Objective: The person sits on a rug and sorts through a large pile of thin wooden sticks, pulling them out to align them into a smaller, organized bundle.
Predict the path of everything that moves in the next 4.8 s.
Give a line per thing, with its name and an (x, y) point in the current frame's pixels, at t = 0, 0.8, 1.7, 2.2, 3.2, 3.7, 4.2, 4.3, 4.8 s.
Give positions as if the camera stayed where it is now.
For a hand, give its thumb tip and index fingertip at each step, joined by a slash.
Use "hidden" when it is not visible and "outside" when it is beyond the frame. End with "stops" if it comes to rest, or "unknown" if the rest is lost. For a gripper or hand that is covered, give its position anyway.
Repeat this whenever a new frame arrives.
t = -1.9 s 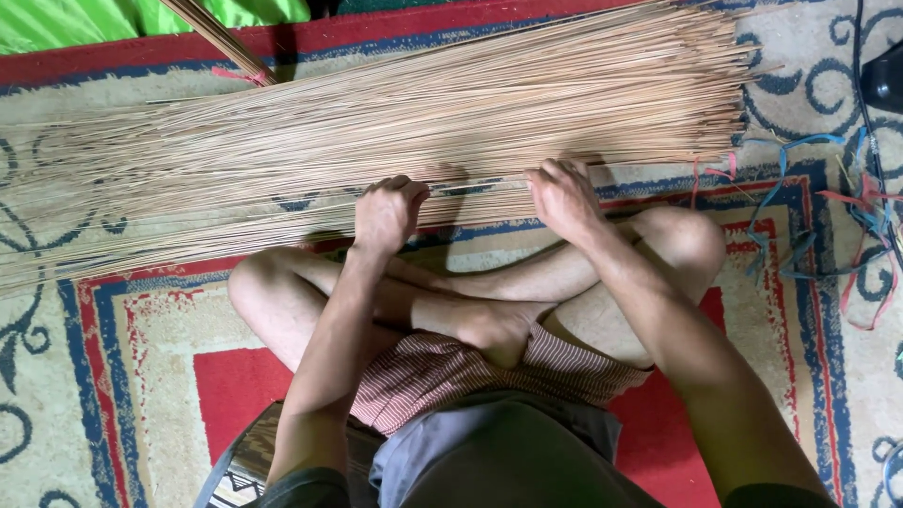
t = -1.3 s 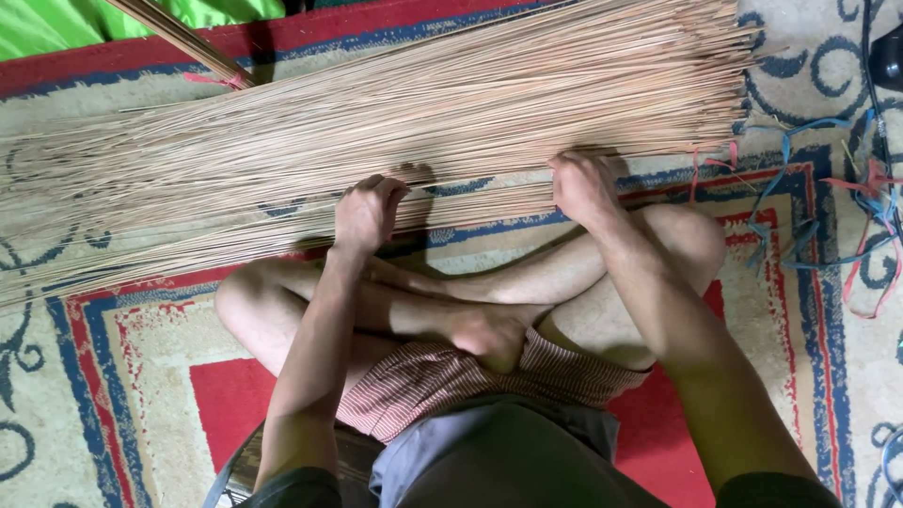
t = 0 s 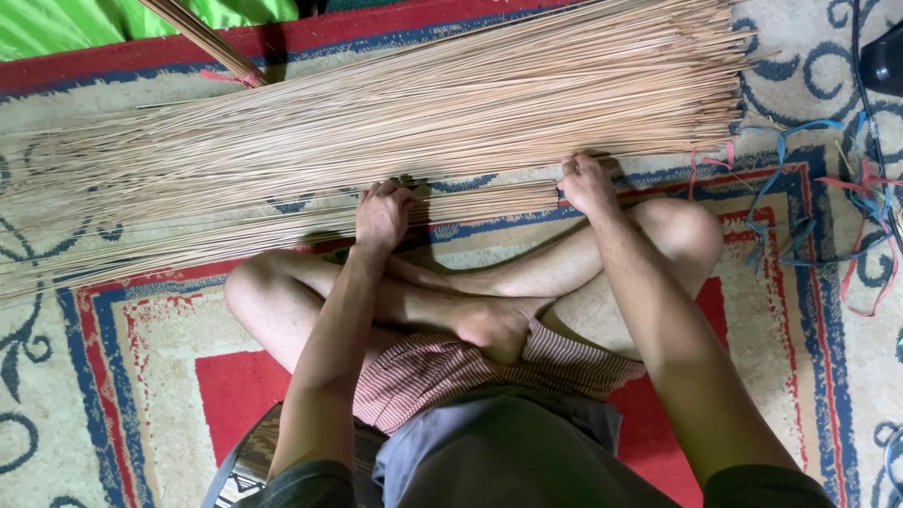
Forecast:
thin wooden stick: hidden hidden hidden hidden (323, 192) (305, 215) stops
left hand: (412, 205)/(413, 202) (410, 206)/(409, 203) (410, 206)/(408, 201) (406, 198)/(401, 195) (404, 181)/(401, 183) (419, 197)/(417, 200) (396, 199)/(395, 198) (431, 205)/(430, 200) (386, 199)/(384, 198)
right hand: (560, 163)/(557, 173) (556, 161)/(556, 174) (561, 157)/(556, 173) (552, 167)/(549, 168) (477, 188)/(477, 182) (460, 198)/(458, 192) (521, 186)/(519, 181) (500, 193)/(499, 189) (535, 181)/(535, 177)

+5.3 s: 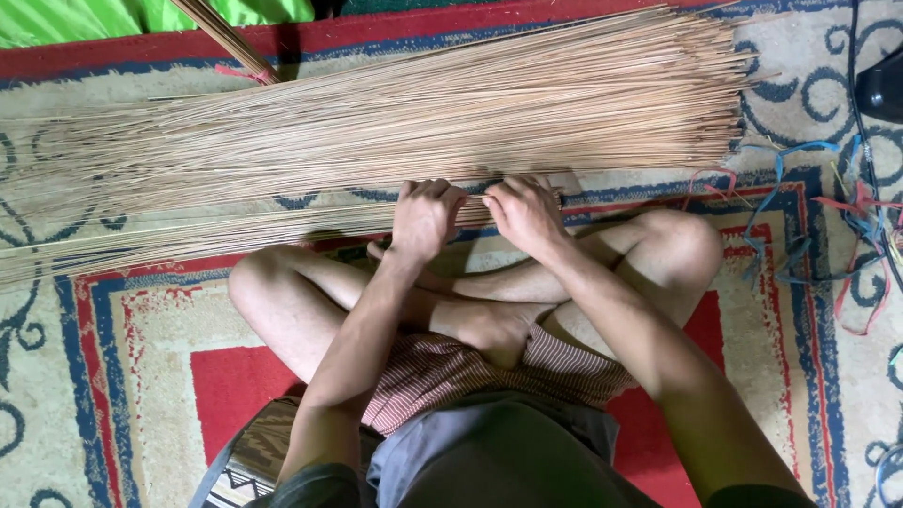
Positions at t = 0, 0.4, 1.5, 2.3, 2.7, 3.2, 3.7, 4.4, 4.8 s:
left hand: (463, 200)/(462, 201) (443, 193)/(439, 192) (409, 207)/(407, 206) (404, 212)/(399, 210) (403, 212)/(396, 209) (403, 212)/(393, 207) (402, 212)/(392, 207) (404, 210)/(395, 204) (401, 202)/(394, 202)
right hand: (492, 199)/(488, 198) (536, 177)/(531, 173) (561, 191)/(558, 185) (569, 186)/(563, 185) (563, 182)/(561, 180) (561, 183)/(561, 180) (560, 184)/(561, 181) (558, 183)/(560, 181) (552, 182)/(555, 176)

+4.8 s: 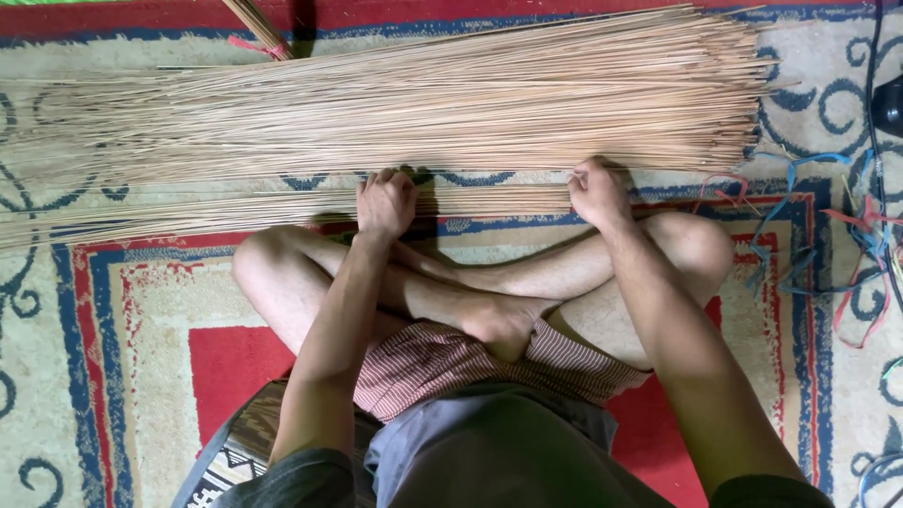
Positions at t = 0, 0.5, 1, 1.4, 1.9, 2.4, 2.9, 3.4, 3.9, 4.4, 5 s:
thin wooden stick: hidden hidden hidden (304, 171) (297, 185) (292, 197) (320, 202) (323, 193) (329, 196) (325, 196) (324, 214)
left hand: (415, 191)/(408, 191) (403, 177)/(403, 172) (402, 164)/(402, 159) (407, 174)/(412, 179) (420, 176)/(419, 177) (437, 190)/(433, 188) (464, 200)/(461, 200) (438, 188)/(433, 187) (474, 197)/(474, 198) (448, 191)/(450, 189) (428, 204)/(426, 202)
right hand: (570, 179)/(573, 173) (500, 186)/(499, 178) (460, 174)/(461, 171) (449, 180)/(449, 180) (453, 178)/(455, 178) (482, 192)/(482, 188) (528, 196)/(526, 195) (566, 189)/(562, 187) (553, 196)/(548, 194) (576, 189)/(577, 191) (595, 200)/(599, 200)

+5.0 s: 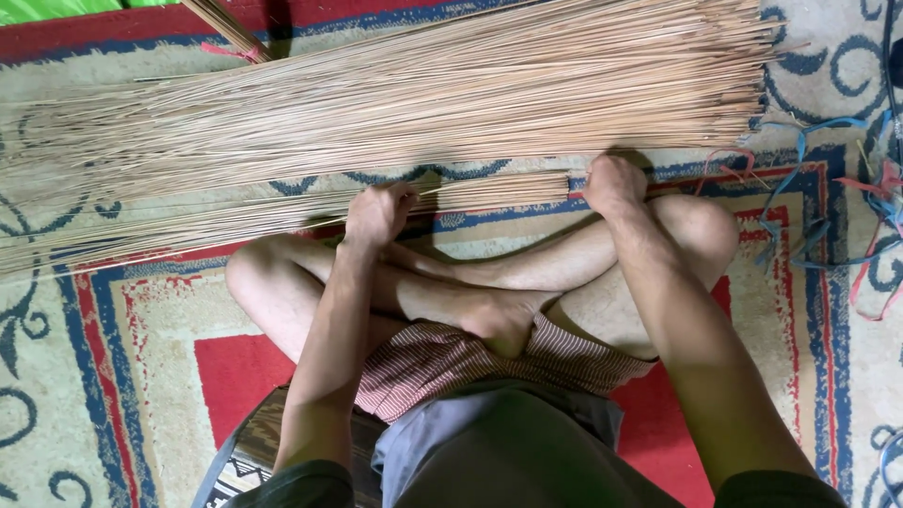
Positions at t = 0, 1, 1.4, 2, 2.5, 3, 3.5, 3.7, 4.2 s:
left hand: (413, 201)/(411, 199) (403, 205)/(398, 195) (398, 207)/(397, 199) (398, 205)/(401, 205) (398, 210)/(403, 210) (410, 208)/(405, 206) (415, 187)/(410, 185) (410, 170)/(408, 164) (406, 102)/(403, 98)
right hand: (586, 185)/(591, 184) (571, 186)/(563, 178) (574, 179)/(565, 172) (573, 195)/(568, 180) (577, 194)/(578, 179) (571, 185)/(572, 176) (544, 168)/(558, 160) (513, 158)/(526, 150) (450, 98)/(451, 89)

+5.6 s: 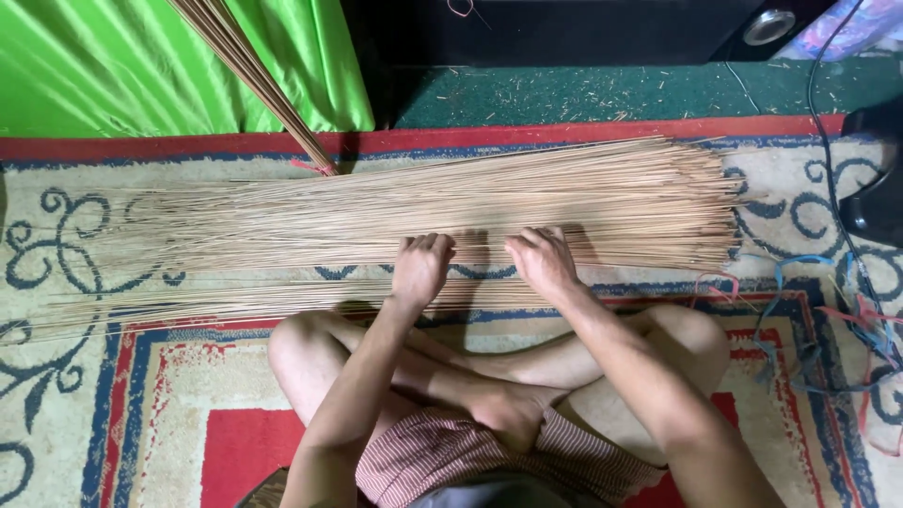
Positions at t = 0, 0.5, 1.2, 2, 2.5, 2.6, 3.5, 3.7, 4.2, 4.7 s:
thin wooden stick: (339, 254) (334, 268) (342, 275) (354, 274) (350, 282) (348, 284) (343, 288) hidden hidden hidden
left hand: (454, 253)/(450, 250) (443, 268)/(440, 268) (450, 271)/(448, 273) (483, 267)/(478, 268) (441, 281)/(442, 279) (442, 283)/(443, 281) (429, 286)/(425, 285) stops
right hand: (510, 248)/(507, 245) (542, 269)/(543, 268) (540, 270)/(542, 269) (563, 264)/(560, 263) (579, 277)/(573, 273) (581, 282)/(575, 279) (583, 285)/(573, 270) stops

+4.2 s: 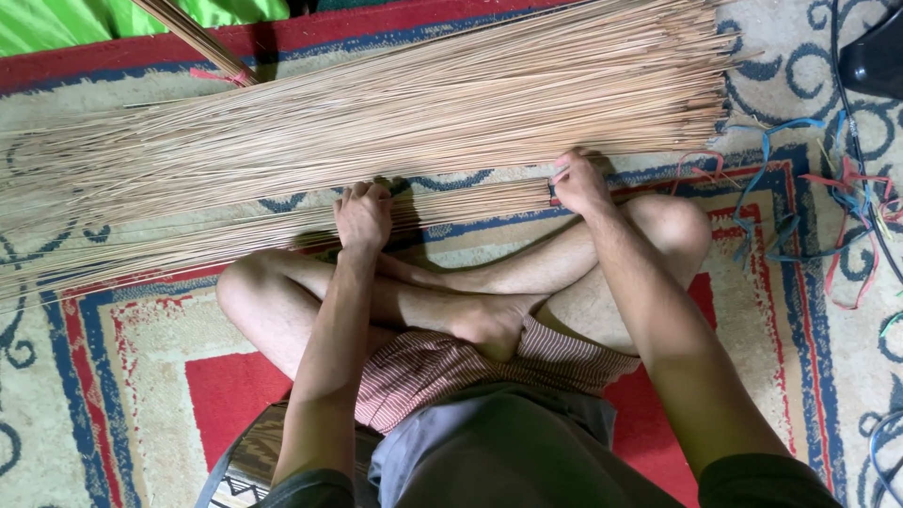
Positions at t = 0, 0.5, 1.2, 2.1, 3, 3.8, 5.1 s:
right hand: (559, 179)/(550, 169) (561, 180)/(551, 171) (545, 188)/(541, 186) (562, 174)/(556, 170) (557, 178)/(550, 169) (554, 187)/(553, 172) (551, 192)/(552, 179)

